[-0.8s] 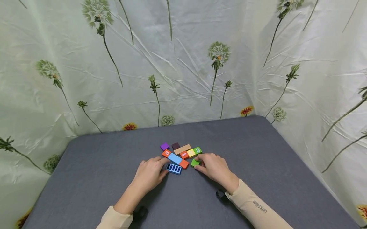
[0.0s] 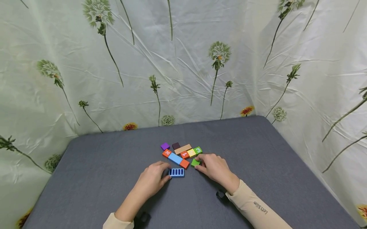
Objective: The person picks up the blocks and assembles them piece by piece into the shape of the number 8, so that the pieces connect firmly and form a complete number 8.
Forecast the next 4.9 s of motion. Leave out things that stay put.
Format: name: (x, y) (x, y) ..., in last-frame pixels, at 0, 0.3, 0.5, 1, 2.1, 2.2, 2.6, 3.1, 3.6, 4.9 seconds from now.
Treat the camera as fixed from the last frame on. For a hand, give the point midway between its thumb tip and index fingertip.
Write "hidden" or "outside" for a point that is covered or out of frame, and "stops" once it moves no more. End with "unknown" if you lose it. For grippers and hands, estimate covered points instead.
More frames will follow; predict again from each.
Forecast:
plain green square block: (196, 163) (196, 163) (196, 163) (196, 163) (196, 164) (196, 164) (197, 167) (197, 171) (195, 179) (189, 184)
right hand: (194, 166) (194, 166) (194, 165) (194, 165) (196, 168) (196, 168) (197, 171) (197, 175) (194, 182) (188, 186)

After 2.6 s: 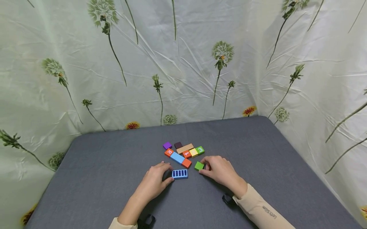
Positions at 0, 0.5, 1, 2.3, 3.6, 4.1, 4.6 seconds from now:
plain green square block: (199, 166) (199, 170) (197, 178) (191, 183) stops
right hand: (199, 170) (199, 174) (196, 181) (190, 185) stops

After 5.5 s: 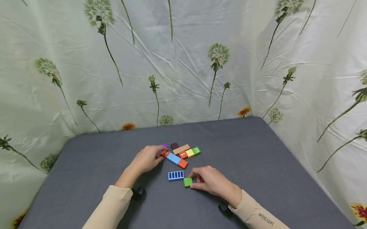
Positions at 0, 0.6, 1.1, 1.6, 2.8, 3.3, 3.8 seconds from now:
red block with letter R: (165, 153) (164, 155) (162, 159) (160, 165) (159, 178) (163, 185) (165, 186)
left hand: (164, 155) (162, 156) (160, 161) (157, 169) (155, 180) (159, 189) (160, 190)

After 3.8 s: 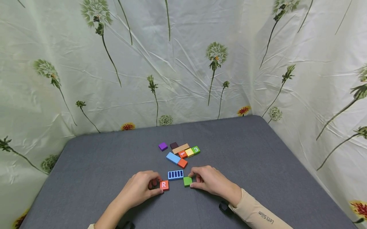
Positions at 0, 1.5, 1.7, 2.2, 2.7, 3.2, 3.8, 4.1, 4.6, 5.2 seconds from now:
left hand: (160, 190) (160, 188) (161, 187) (166, 182) stops

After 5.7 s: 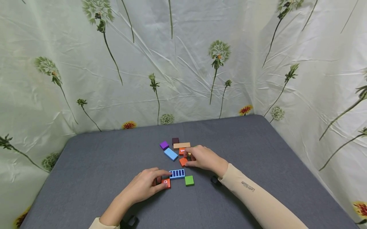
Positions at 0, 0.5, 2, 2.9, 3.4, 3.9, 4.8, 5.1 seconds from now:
left hand: (168, 181) (168, 181) (168, 182) (168, 182) (168, 181) (168, 182) (162, 187) (161, 187)

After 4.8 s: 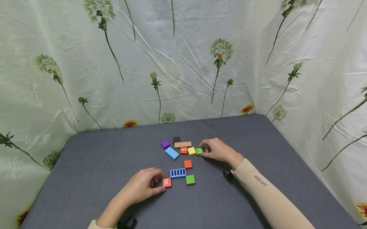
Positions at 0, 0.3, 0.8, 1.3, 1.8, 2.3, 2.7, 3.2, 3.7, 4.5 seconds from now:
green block with number 3: (199, 151) (200, 150) (192, 151) (179, 153) (171, 158) (168, 161) (169, 158) (168, 161) (167, 163) (166, 165)
right hand: (199, 152) (199, 152) (192, 152) (179, 155) (170, 160) (167, 162) (169, 160) (167, 163) (166, 165) (165, 166)

